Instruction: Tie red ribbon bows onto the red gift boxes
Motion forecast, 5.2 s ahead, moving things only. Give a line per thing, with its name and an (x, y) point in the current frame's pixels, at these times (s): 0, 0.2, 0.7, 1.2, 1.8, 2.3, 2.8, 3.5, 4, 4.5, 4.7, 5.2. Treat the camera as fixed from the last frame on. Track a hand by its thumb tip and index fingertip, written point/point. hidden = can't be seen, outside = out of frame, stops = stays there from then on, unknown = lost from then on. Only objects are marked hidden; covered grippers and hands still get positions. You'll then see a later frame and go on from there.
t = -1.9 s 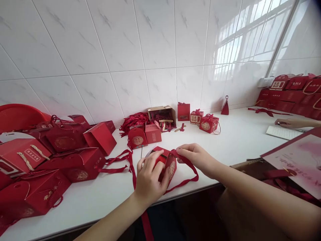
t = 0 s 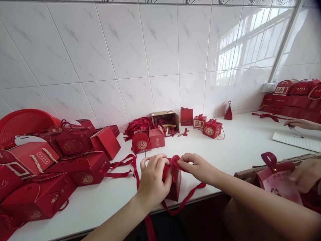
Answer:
red gift box with round gold emblem: (170, 179) (169, 180) (167, 181) (165, 183) (169, 186) (175, 193) (175, 192) (170, 188) (164, 190) stops
red satin ribbon: (190, 194) (189, 194) (190, 191) (175, 175) (178, 185) (181, 189) (175, 182) (176, 177) (176, 181) (176, 168) (175, 170) (173, 174)
left hand: (167, 168)/(170, 165) (168, 165)/(171, 162) (165, 154)/(170, 155) (159, 159)/(154, 148) (160, 165)/(160, 160) (167, 181)/(162, 172) (158, 165)/(157, 174) (161, 167)/(158, 173) (153, 168)/(151, 175) (152, 166)/(152, 170) (150, 167)/(151, 171) (152, 171)/(142, 180)
right hand: (177, 161)/(181, 171) (176, 161)/(182, 171) (175, 157)/(170, 149) (184, 137)/(183, 144) (168, 166)/(169, 172) (165, 174)/(168, 180) (165, 170)/(166, 175) (175, 172)/(182, 179) (180, 187)/(180, 181) (183, 174)/(186, 169) (179, 170)/(187, 176) (176, 170)/(188, 178)

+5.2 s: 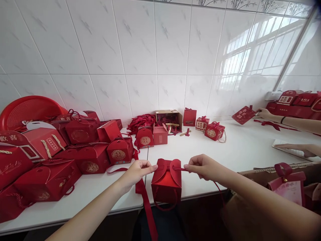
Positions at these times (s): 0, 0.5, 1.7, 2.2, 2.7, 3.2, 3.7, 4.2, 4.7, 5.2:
red satin ribbon: (178, 169) (172, 170) (173, 166) (166, 163) (163, 163) (162, 162) (163, 162) (161, 151) (166, 151) (168, 167)
left hand: (158, 164)/(148, 172) (143, 165)/(134, 174) (142, 178)/(142, 172) (131, 158)/(133, 154) (140, 127)/(144, 125) (153, 118)/(157, 120) (164, 131)/(162, 119) (161, 141)/(162, 138) (160, 141)/(163, 131) (131, 168)/(138, 168)
right hand: (183, 165)/(192, 174) (183, 169)/(195, 178) (185, 189)/(192, 201) (190, 155)/(188, 148) (186, 135)/(182, 136) (179, 121)/(174, 128) (170, 128)/(164, 131) (175, 153)/(164, 157) (177, 149)/(174, 154) (203, 173)/(201, 169)

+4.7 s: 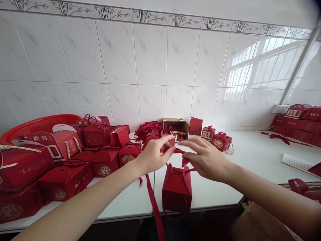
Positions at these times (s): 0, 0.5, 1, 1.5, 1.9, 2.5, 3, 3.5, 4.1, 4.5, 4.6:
red gift box with round gold emblem: (177, 190) (177, 190) (176, 185) (177, 186) (183, 188) (191, 199) (191, 200) (185, 195) (181, 195) (219, 148) (236, 140)
red satin ribbon: (181, 157) (179, 174) (178, 173) (182, 173) (185, 172) (192, 172) (192, 178) (188, 177) (184, 179) (221, 139) (235, 133)
red satin ribbon: (153, 199) (153, 199) (153, 199) (153, 199) (153, 199) (153, 199) (153, 199) (153, 199) (153, 199) (153, 199) (166, 199)
left hand: (175, 148)/(177, 138) (143, 172)/(150, 173) (174, 176)/(167, 169) (165, 169)/(159, 178) (172, 173)/(170, 185) (182, 177)/(194, 177) (183, 181)/(177, 182) (170, 173)/(163, 182) (166, 184)/(161, 191) (159, 191)/(161, 181) (154, 200)/(161, 195)
right hand: (191, 156)/(187, 161) (214, 182)/(212, 179) (186, 179)/(183, 167) (191, 177)/(197, 177) (193, 167)/(196, 176) (189, 181)/(190, 179) (197, 183)/(200, 183) (201, 185)/(207, 184) (197, 216)/(182, 179) (206, 168)/(203, 150) (198, 183)/(193, 163)

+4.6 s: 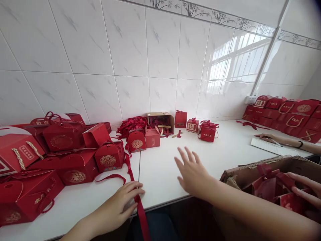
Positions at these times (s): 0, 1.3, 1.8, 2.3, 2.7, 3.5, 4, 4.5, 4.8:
red satin ribbon: (139, 204) (162, 184) (168, 188) (180, 195) (187, 182) (191, 187) (187, 198) stops
red gift box with square character label: (152, 138) (152, 138) (152, 138) (152, 138) (154, 135) (161, 168) (161, 180) (165, 183) (168, 184)
left hand: (137, 201)/(145, 193) (157, 184)/(158, 194) (166, 186)/(165, 207) unknown
right hand: (181, 176)/(177, 157) (168, 201)/(154, 183) (180, 155)/(173, 167) (184, 147)/(180, 156) (174, 158)/(174, 165) (175, 158)/(177, 173) (171, 170)/(172, 186) (169, 172)/(177, 188) (169, 171)/(180, 187)

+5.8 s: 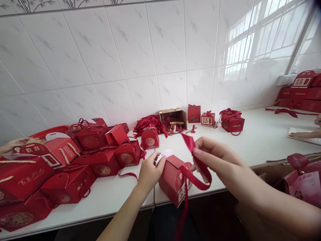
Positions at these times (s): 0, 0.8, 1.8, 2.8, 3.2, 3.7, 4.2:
red satin ribbon: (188, 179) (200, 197) (186, 173) (180, 165) (185, 165) (179, 163) (177, 164)
red gift box with square character label: (174, 179) (184, 190) (185, 189) (179, 183) stops
left hand: (166, 157)/(165, 159) (176, 180)/(170, 184) (157, 163)/(161, 178) (166, 163)/(165, 165) (168, 165)/(166, 173) (166, 163)/(166, 168) (168, 163)/(164, 169)
right hand: (192, 150)/(197, 162) (180, 179)/(187, 184) (188, 182)/(186, 176) (178, 170)/(184, 167) (182, 178)/(182, 153) (188, 163)/(188, 163) (184, 161)/(193, 169)

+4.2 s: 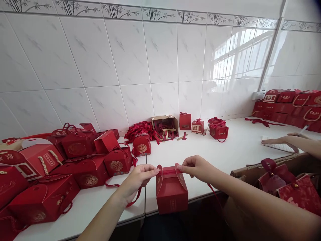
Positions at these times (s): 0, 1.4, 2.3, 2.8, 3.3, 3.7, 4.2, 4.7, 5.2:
red satin ribbon: (170, 170) (171, 171) (169, 169) (169, 169) (168, 170) (169, 169) (166, 145) (158, 146) (163, 144)
left hand: (161, 169)/(157, 176) (150, 176)/(149, 180) (129, 159)/(135, 153) (135, 140)/(134, 136) (135, 122)/(137, 119) (138, 123)/(142, 123) (160, 130)/(159, 133) (154, 134)/(153, 133) (150, 140)/(152, 135)
right hand: (176, 167)/(184, 175) (190, 168)/(188, 172) (187, 147)/(185, 147) (192, 136)/(192, 143) (186, 128)/(183, 131) (188, 122)/(185, 126) (163, 130)/(157, 132) (164, 140)/(154, 143) (185, 137)/(179, 138)

